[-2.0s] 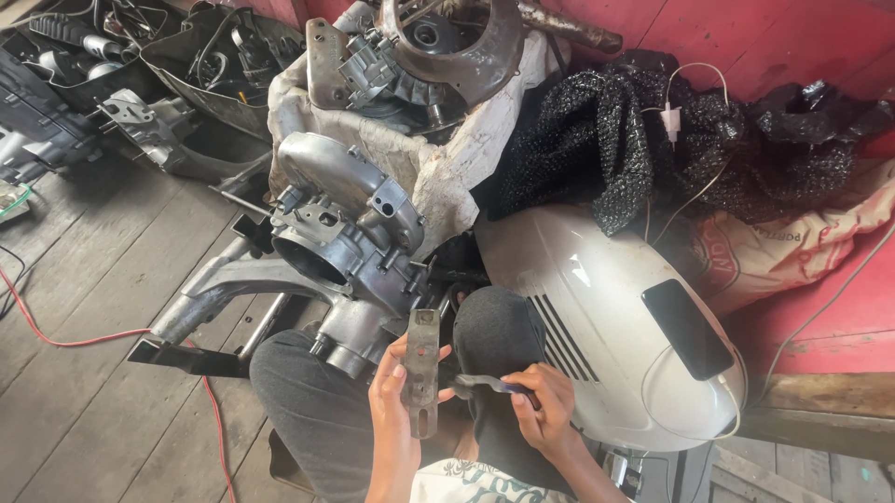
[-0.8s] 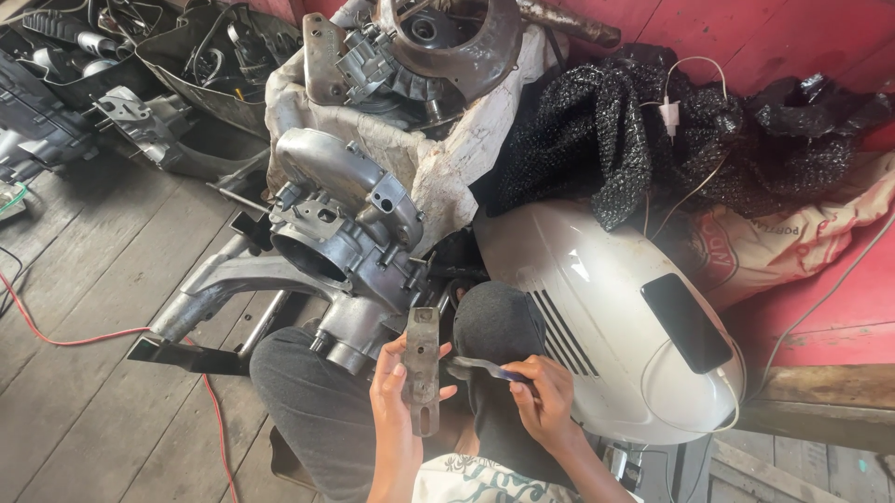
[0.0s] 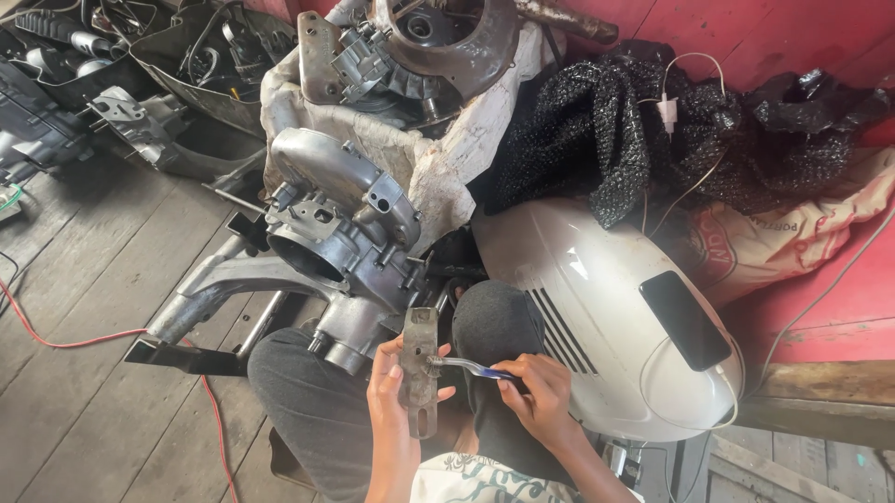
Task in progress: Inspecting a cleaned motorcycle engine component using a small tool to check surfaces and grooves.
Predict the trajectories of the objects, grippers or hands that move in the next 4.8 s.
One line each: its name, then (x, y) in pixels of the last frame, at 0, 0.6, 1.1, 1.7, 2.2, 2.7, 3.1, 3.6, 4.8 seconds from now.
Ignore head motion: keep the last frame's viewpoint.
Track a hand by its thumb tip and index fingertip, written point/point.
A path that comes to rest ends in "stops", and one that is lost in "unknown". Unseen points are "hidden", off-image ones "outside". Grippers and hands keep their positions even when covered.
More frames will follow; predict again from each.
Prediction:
slotted metal ring band: (421, 372) (424, 372) (428, 371) stops
blue-handled toothbrush: (477, 369) (476, 373) (484, 373) (477, 376) (519, 392) (522, 390) (483, 367) (482, 370) (497, 381)
left hand: (398, 367)/(409, 338) (405, 370)/(413, 346) (417, 372)/(418, 348) (417, 371)/(423, 349) (422, 373)/(426, 350) (425, 371)/(429, 349) (423, 370)/(429, 350) (417, 372)/(422, 351) (415, 381)/(424, 361)
right hand: (496, 378)/(497, 371) (492, 381)/(495, 372) (499, 375)/(504, 367) (494, 379)/(496, 369) (521, 388)/(520, 374) (525, 386)/(518, 372) (497, 370)/(498, 359) (496, 372)/(498, 362) (516, 385)/(502, 368)

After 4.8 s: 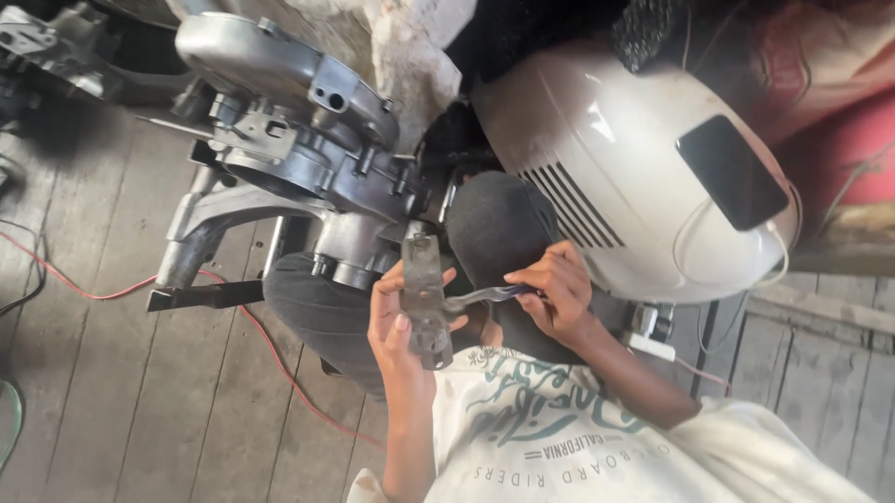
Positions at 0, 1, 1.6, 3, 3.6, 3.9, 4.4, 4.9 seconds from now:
slotted metal ring band: (425, 298) (475, 296) (537, 219) (547, 207) (543, 217) stops
blue-handled toothbrush: (501, 292) (710, 131) (568, 258) (586, 265) (607, 264) stops
left hand: (401, 316)/(414, 284) (450, 327)/(468, 279) (584, 287)/(512, 210) (595, 249)/(578, 230) (581, 258)/(583, 253) stops
right hand: (521, 296)/(505, 275) (698, 158)/(683, 160) (586, 235)/(577, 234) (574, 273)/(575, 258) (677, 171)/(744, 122) (675, 169)/(730, 129) (674, 171)/(734, 135) (666, 170)/(741, 138)

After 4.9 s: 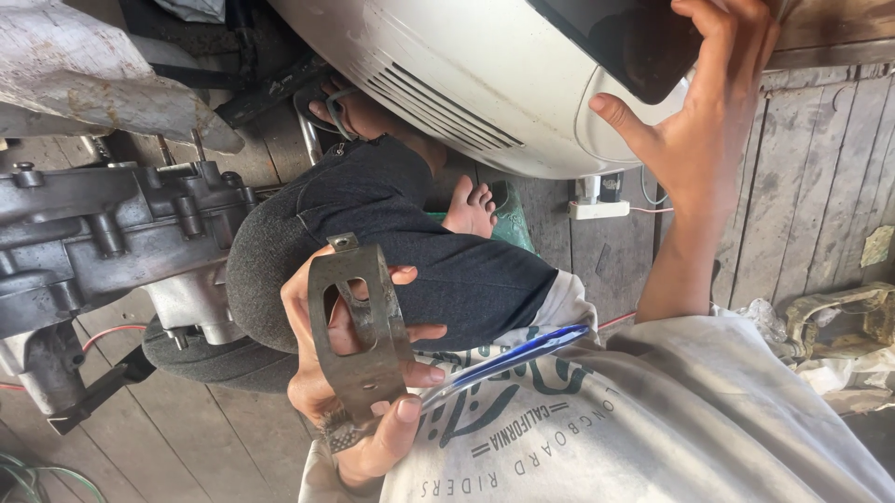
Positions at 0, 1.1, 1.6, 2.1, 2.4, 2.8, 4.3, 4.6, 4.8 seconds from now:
slotted metal ring band: (358, 331) (381, 334) (337, 339) (273, 386) (291, 390) (296, 380) (398, 351) (392, 349) (391, 347)
blue-handled toothbrush: (464, 377) (480, 382) (440, 380) (367, 419) (363, 438) (384, 415) (463, 402) (460, 395) (460, 392)
left hand: (418, 398)/(437, 365) (440, 409)/(456, 369) (405, 399)/(414, 363) (334, 429)/(296, 349) (348, 443)/(295, 355) (357, 419)/(298, 363) (445, 412)/(405, 317) (444, 410)/(425, 328) (441, 409)/(428, 341)
right hand: (571, 98)/(673, 13) (576, 89)/(645, 35) (548, 378)/(512, 255) (521, 225)/(523, 141) (596, 46)/outside (593, 59)/outside unknown

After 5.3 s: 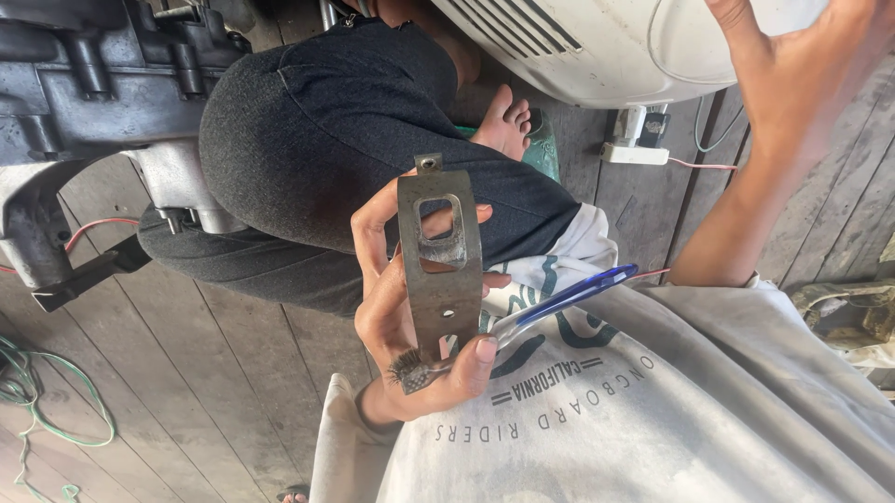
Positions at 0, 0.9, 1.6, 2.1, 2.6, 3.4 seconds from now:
slotted metal ring band: (441, 258) (368, 269) (356, 264) (361, 292) (366, 280) (458, 292)
blue-handled toothbrush: (516, 321) (458, 336) (461, 276) (541, 173) (521, 246) (518, 169)
left hand: (497, 342)/(496, 257) (441, 336)/(414, 259) (437, 378)/(377, 277) (411, 401)/(382, 288) (430, 391)/(387, 276) (490, 382)/(487, 298)
right hand: outside (471, 327)/(447, 311) (472, 244)/(471, 235) (519, 180)/(538, 148) (529, 225)/(539, 200) (541, 170)/(544, 140)

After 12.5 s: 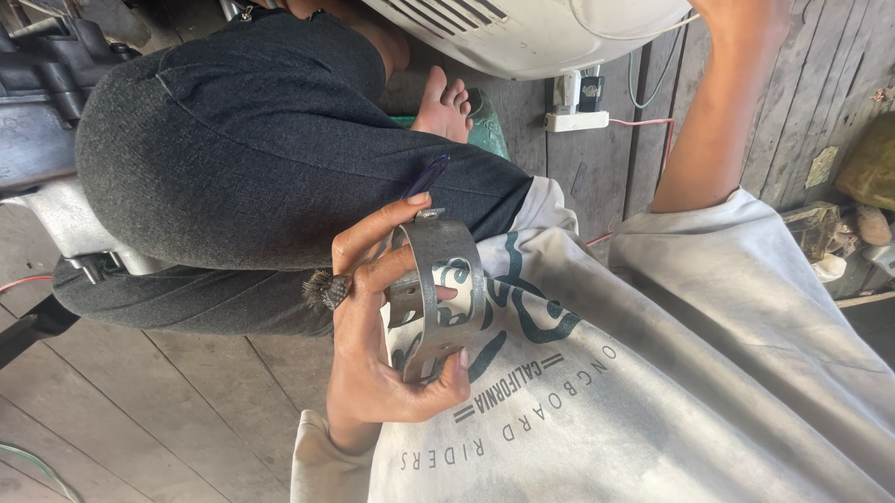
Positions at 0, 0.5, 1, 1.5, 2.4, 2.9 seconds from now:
slotted metal ring band: (436, 293) (433, 299) (428, 301) (427, 306) (350, 338) (313, 401)
blue-handled toothbrush: (385, 228) (380, 233) (374, 237) (368, 251) (301, 257) (295, 306)
left hand: (469, 353)/(444, 270) (465, 355)/(442, 277) (465, 362)/(436, 279) (466, 372)/(423, 258) (408, 407)/(334, 270) (380, 461)/(291, 314)

